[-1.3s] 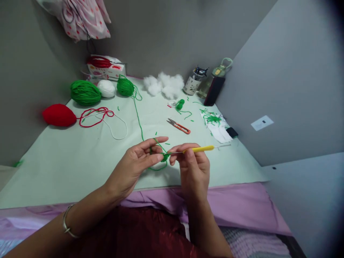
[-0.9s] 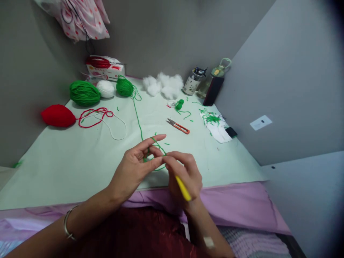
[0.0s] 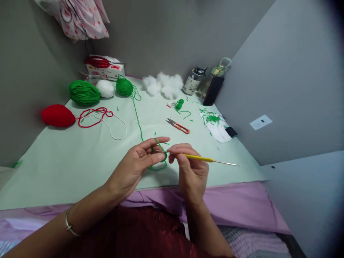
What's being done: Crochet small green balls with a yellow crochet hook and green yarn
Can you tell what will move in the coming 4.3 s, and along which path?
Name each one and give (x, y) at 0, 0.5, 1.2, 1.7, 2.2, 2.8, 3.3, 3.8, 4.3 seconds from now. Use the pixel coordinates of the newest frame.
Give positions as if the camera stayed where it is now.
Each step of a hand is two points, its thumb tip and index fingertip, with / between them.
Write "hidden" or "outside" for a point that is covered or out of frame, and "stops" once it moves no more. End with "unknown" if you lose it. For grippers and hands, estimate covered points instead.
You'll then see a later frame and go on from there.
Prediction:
yellow crochet hook: (198, 158) (200, 150) (197, 162) (195, 156) (196, 153) (204, 161) (204, 159) (203, 160) (197, 150)
right hand: (180, 153)/(172, 153) (187, 149)/(178, 151) (175, 156)/(169, 153) (179, 152)/(172, 150) (180, 149)/(175, 149) (185, 156)/(177, 155) (184, 153)/(175, 153) (182, 154)/(175, 151) (184, 148)/(177, 149)

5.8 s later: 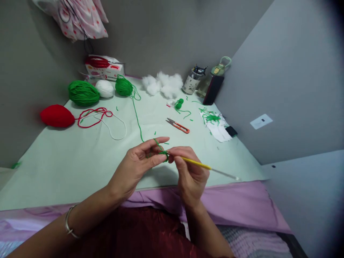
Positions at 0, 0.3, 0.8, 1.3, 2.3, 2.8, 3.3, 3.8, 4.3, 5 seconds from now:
yellow crochet hook: (196, 163) (204, 158) (195, 149) (193, 179) (200, 154) (194, 149) (203, 160) (204, 159) (193, 168) (201, 153)
small green crochet piece with working yarn: (166, 155) (158, 150) (164, 156) (163, 156) (161, 150) (164, 154) (162, 153) (160, 151) (163, 154) (162, 154)
left hand: (168, 155)/(168, 139) (163, 149)/(165, 140) (164, 153)/(166, 141) (162, 154)/(164, 138) (165, 149)/(166, 139) (165, 151)/(167, 141) (163, 151)/(163, 137) (163, 148)/(165, 138) (165, 149)/(168, 141) (163, 153)/(164, 139)
right hand: (173, 157)/(167, 153) (182, 152)/(177, 150) (185, 147)/(177, 150) (172, 164)/(162, 159) (184, 149)/(176, 150) (183, 147)/(176, 148) (183, 155)/(174, 153) (185, 154)/(175, 153) (175, 157)/(168, 151) (185, 151)/(176, 152)

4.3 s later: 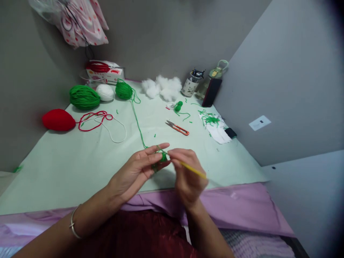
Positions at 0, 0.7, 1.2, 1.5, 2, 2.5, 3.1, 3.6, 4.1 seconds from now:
yellow crochet hook: (192, 170) (200, 155) (171, 193) (202, 156) (197, 162) (192, 158) (201, 162) (202, 159) (200, 155)
left hand: (165, 152)/(168, 144) (163, 155)/(164, 142) (166, 157)/(164, 137) (163, 153)/(164, 138) (167, 156)/(166, 140) (166, 156)/(166, 141) (163, 156)/(164, 141) (161, 152)/(163, 138) (162, 150)/(166, 142)
right hand: (175, 159)/(168, 154) (184, 153)/(175, 154) (165, 167)/(155, 161) (186, 154)/(178, 154) (176, 156)/(168, 153) (176, 154)/(169, 154) (183, 158)/(174, 157) (184, 155)/(175, 154) (181, 152)/(174, 150)

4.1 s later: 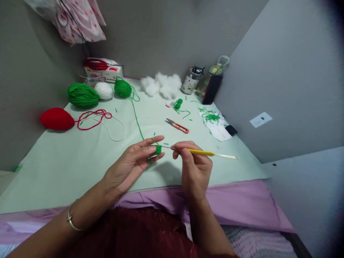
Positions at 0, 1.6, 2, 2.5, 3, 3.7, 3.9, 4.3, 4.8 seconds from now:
yellow crochet hook: (199, 152) (256, 151) (232, 169) (222, 155) (204, 167) (158, 147) (140, 137) (161, 154) (184, 162)
small green crochet piece with working yarn: (158, 150) (258, 156) (202, 200) (185, 166) (157, 163) (129, 153) (109, 148) (128, 159) (147, 156)
left hand: (161, 148)/(164, 140) (75, 86)/(72, 82) (186, 145)/(196, 139) unknown
right hand: (180, 149)/(173, 148) (267, 149)/(258, 147) (220, 173)/(201, 180) (206, 152)/(191, 152) (173, 159)/(167, 157) (158, 163)/(150, 149) (153, 226)/(172, 239) (159, 223)/(158, 214) (167, 158)/(155, 154)

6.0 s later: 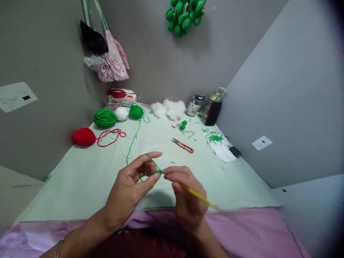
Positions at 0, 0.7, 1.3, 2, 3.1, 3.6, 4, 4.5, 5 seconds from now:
yellow crochet hook: (197, 194) (174, 199) (192, 165) (196, 173) (198, 183) (194, 176) (201, 169) (197, 163) (204, 177)
left hand: (163, 172)/(161, 155) (164, 166)/(164, 152) (163, 169)/(164, 155) (165, 169)/(164, 152) (164, 172)/(165, 157) (168, 171)/(167, 154) (164, 166)/(166, 155) (164, 168)/(165, 156) (162, 168)/(162, 156)
right hand: (172, 182)/(161, 179) (165, 177)/(158, 171) (182, 163)/(173, 167) (180, 169)/(172, 173) (177, 175)/(168, 173) (176, 170)/(169, 170) (184, 165)/(177, 167) (187, 163)/(177, 167) (184, 173)/(175, 172)

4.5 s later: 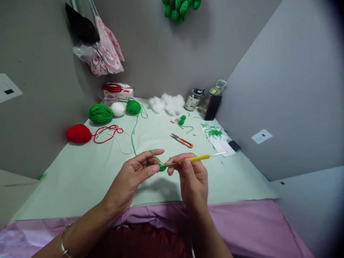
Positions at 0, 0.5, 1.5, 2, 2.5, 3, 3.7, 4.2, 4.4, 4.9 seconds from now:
yellow crochet hook: (196, 158) (203, 173) (198, 174) (193, 160) (193, 187) (185, 191) (177, 192) (194, 171) (196, 166) (196, 168)
right hand: (185, 158)/(175, 163) (182, 169)/(172, 168) (176, 167)/(169, 163) (181, 159)/(173, 161) (172, 176)/(163, 173) (171, 171)/(162, 168) (165, 174)/(159, 168) (174, 166)/(168, 165) (182, 163)/(175, 163) (179, 165)/(172, 165)

